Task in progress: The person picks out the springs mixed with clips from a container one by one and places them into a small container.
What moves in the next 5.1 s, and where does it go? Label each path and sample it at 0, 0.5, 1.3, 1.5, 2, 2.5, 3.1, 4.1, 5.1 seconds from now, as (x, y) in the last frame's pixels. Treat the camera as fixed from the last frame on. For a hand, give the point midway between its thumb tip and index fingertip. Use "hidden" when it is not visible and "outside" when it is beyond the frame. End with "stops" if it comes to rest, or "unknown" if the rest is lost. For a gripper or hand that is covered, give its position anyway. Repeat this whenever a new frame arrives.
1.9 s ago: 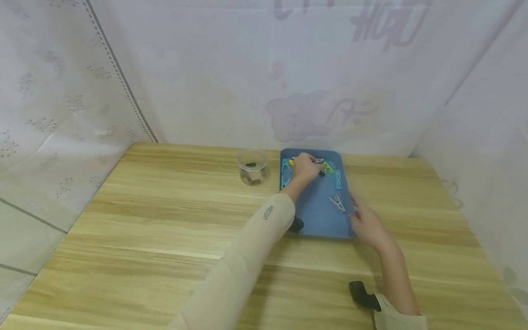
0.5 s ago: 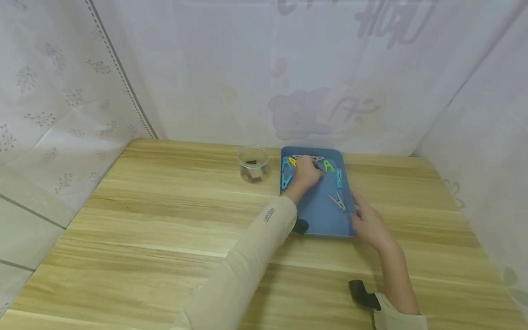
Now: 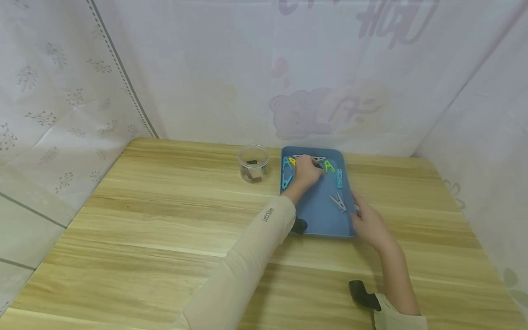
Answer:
small dark spring: (317, 164) (319, 164) (319, 159) (319, 158) (321, 158) (318, 158) (305, 156) (284, 154) (274, 151)
left hand: (331, 167) (334, 164) (331, 159) (331, 159) (333, 158) (329, 159) (317, 157) (295, 154) (285, 153)

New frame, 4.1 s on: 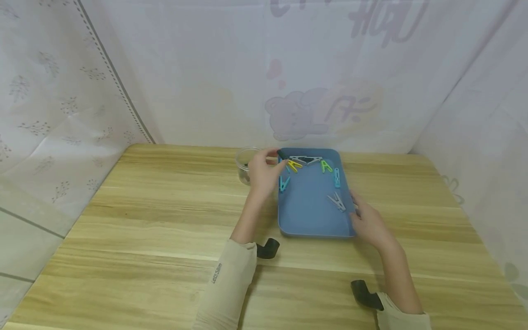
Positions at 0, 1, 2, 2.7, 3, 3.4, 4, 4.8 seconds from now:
small dark spring: (280, 155) (271, 153) (257, 152) (246, 151) (244, 151) (241, 153) (246, 155) hidden
left hand: (292, 154) (282, 154) (267, 152) (256, 152) (254, 152) (252, 153) (257, 157) (260, 157)

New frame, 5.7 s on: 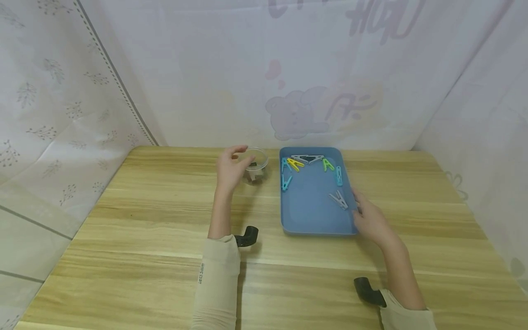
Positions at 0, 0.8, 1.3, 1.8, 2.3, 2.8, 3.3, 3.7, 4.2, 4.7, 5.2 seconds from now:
left hand: (260, 152) (270, 151) (282, 153) (293, 156) (300, 159) (307, 156) (310, 155) (312, 154) (316, 154) (316, 156) (316, 162)

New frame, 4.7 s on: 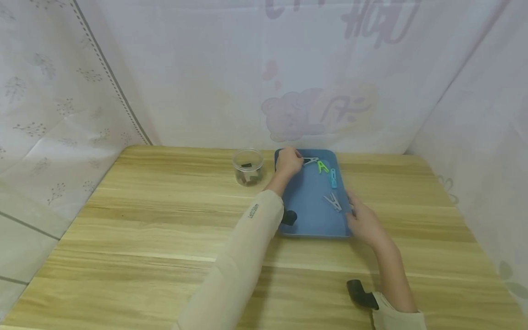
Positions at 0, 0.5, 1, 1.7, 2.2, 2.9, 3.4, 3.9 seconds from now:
small dark spring: (304, 159) (305, 160) (306, 159) (309, 155) (310, 151) stops
left hand: (311, 158) (311, 164) (315, 162) (318, 158) (319, 154) stops

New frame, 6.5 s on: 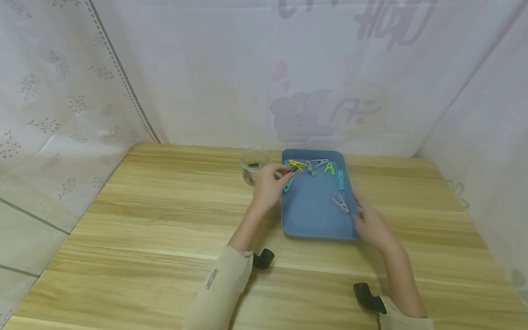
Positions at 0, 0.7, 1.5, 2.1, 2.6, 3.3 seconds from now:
small dark spring: (294, 169) (285, 170) (269, 162) (254, 158) (253, 158) (257, 167)
left hand: (303, 171) (293, 173) (278, 166) (262, 161) stops

